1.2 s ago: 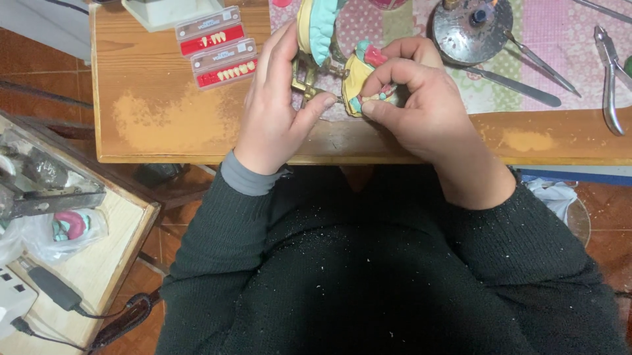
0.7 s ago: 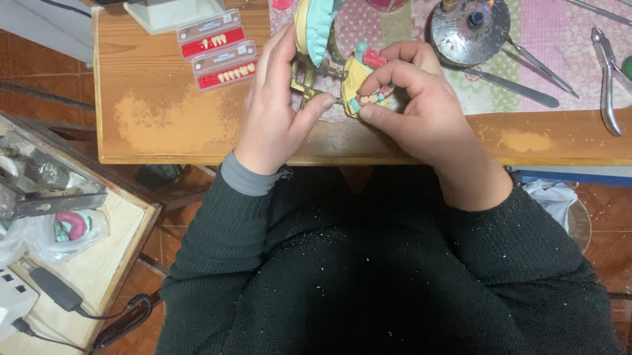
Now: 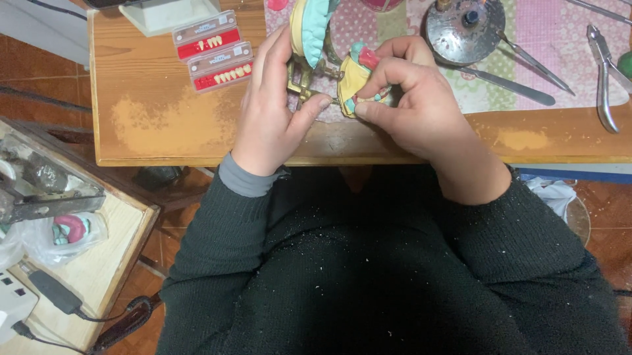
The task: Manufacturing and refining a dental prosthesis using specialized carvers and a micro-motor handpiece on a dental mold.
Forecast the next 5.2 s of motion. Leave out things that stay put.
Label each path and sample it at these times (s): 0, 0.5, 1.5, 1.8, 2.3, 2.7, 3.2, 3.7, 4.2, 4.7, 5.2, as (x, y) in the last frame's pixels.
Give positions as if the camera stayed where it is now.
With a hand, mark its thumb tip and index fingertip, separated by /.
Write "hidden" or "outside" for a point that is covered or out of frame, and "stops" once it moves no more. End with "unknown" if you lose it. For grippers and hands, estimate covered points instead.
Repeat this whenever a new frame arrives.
brass articulator with yellow and teal dental casts: (337, 65) (335, 64) (335, 67) (333, 66) (333, 64) (328, 65) (359, 106) (380, 120) (389, 116) (391, 122) (390, 108)
left hand: (328, 98)/(288, 30) (326, 97)/(284, 30) (327, 98)/(286, 33) (328, 99)/(282, 30) (327, 91)/(280, 23) (295, 46)/(277, 6) (311, 64)/(339, 19) (348, 97)/(373, 68) (374, 155)/(383, 72) (379, 150)/(387, 81) (367, 124)/(381, 76)
right hand: (357, 114)/(365, 99) (363, 120)/(364, 90) (362, 114)/(360, 99) (359, 115)/(360, 92) (357, 111)/(359, 94) (363, 133)/(388, 30) (361, 177)/(432, 33) (400, 175)/(399, 59) (414, 168)/(407, 63) (408, 173)/(411, 72) (400, 172)/(416, 58)

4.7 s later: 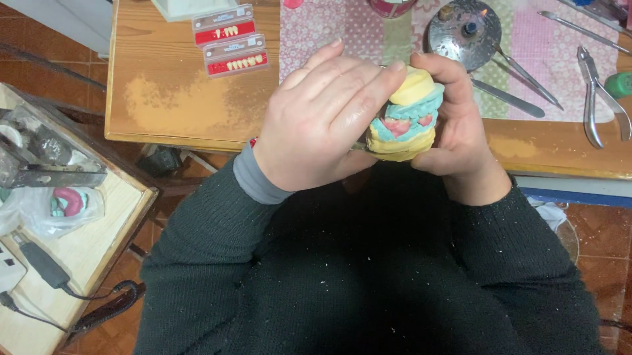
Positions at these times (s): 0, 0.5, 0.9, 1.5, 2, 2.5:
brass articulator with yellow and teal dental casts: (401, 110) (401, 98) (402, 94) (378, 76) (354, 60) (355, 60)
left hand: (388, 135)/(403, 63) (378, 112)/(396, 62) (382, 111)/(399, 49) (367, 42)/(375, 19) (348, 19)/outside (342, 31)/(349, 9)
right hand: (412, 163)/(422, 68) (405, 161)/(428, 55) (403, 152)/(428, 52) (380, 142)/(408, 46) (366, 118)/(377, 82) (361, 109)/(370, 103)

